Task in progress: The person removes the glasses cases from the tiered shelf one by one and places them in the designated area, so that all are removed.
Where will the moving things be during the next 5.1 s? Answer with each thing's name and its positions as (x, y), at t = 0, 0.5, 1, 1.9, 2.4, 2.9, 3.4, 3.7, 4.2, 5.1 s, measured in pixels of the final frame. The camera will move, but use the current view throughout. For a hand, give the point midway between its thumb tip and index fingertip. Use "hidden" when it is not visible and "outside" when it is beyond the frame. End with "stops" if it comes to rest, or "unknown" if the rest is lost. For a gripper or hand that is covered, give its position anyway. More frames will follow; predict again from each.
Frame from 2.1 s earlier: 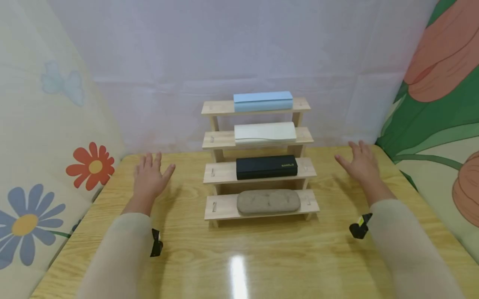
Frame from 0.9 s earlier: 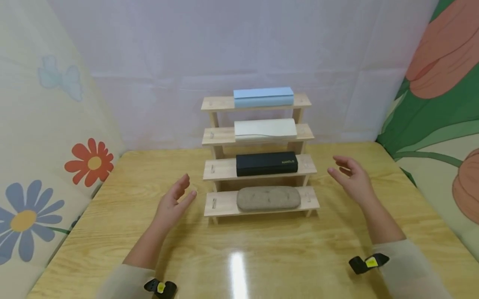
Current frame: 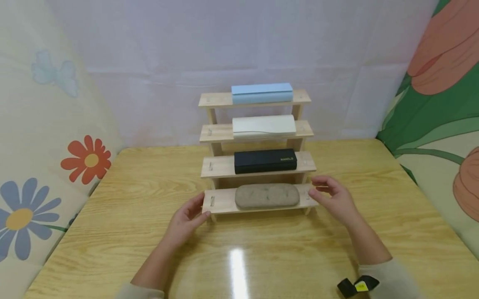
taupe oval glasses case: (267, 196) (267, 196) (267, 196) (267, 196) (267, 196) (276, 193) (291, 188) (302, 181) (324, 169) (358, 166)
right hand: (294, 184) (280, 193) (268, 193) (256, 195) (256, 195) (265, 193) (280, 186) (293, 180) (315, 169) (348, 166)

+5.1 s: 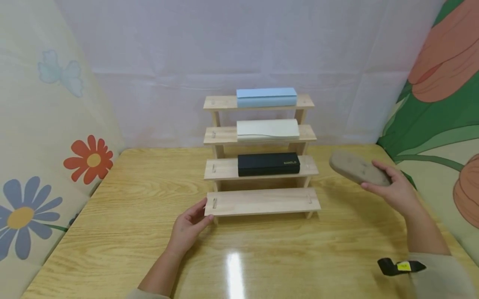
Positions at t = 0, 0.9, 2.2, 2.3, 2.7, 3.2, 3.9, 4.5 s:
taupe oval glasses case: (360, 170) (355, 182) (358, 181) (359, 181) (362, 178) (362, 175) stops
right hand: (350, 170) (344, 181) (351, 180) (352, 180) (357, 178) unknown

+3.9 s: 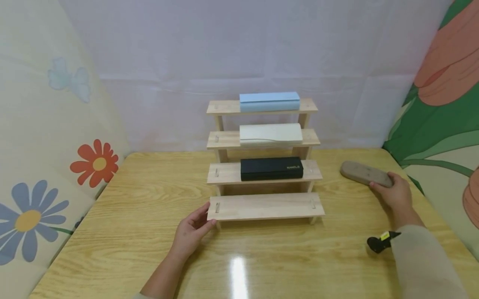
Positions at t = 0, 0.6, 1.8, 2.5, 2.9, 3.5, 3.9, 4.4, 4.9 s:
right hand: (363, 175) (362, 169) (331, 162) (305, 165) (292, 166) (280, 165) (274, 163) (268, 163) (262, 166)

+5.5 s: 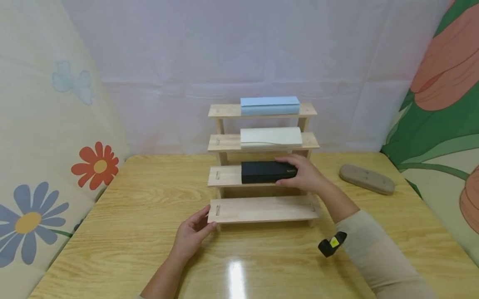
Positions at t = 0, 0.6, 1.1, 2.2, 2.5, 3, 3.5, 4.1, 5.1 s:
black rectangular glasses case: (272, 172) (274, 172) (282, 170) (304, 168) (313, 168) (328, 169) (340, 171) (358, 173) (367, 185)
right hand: (260, 171) (262, 171) (271, 169) (293, 167) (302, 168) (316, 169) (329, 172) (346, 174) (355, 185)

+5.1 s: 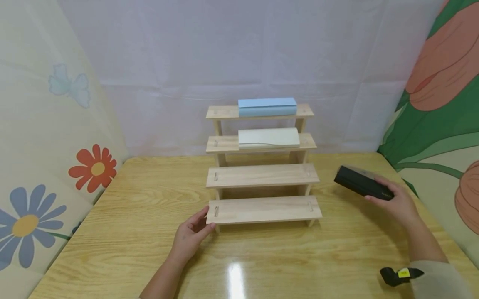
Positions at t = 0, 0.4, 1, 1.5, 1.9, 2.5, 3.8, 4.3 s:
right hand: (352, 185) (351, 189) (349, 192) (348, 193) (347, 193) (352, 193) (362, 185) (362, 183)

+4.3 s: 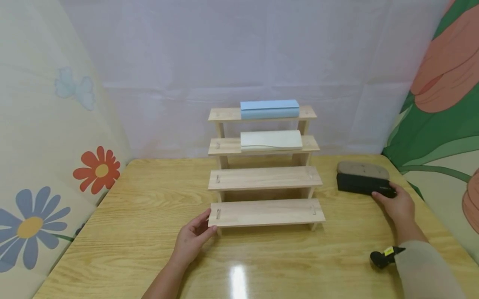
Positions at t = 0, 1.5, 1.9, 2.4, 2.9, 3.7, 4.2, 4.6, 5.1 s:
right hand: (366, 185) (346, 161) (339, 154) (325, 147) (312, 142) (286, 138) (274, 137) (269, 136) (263, 138)

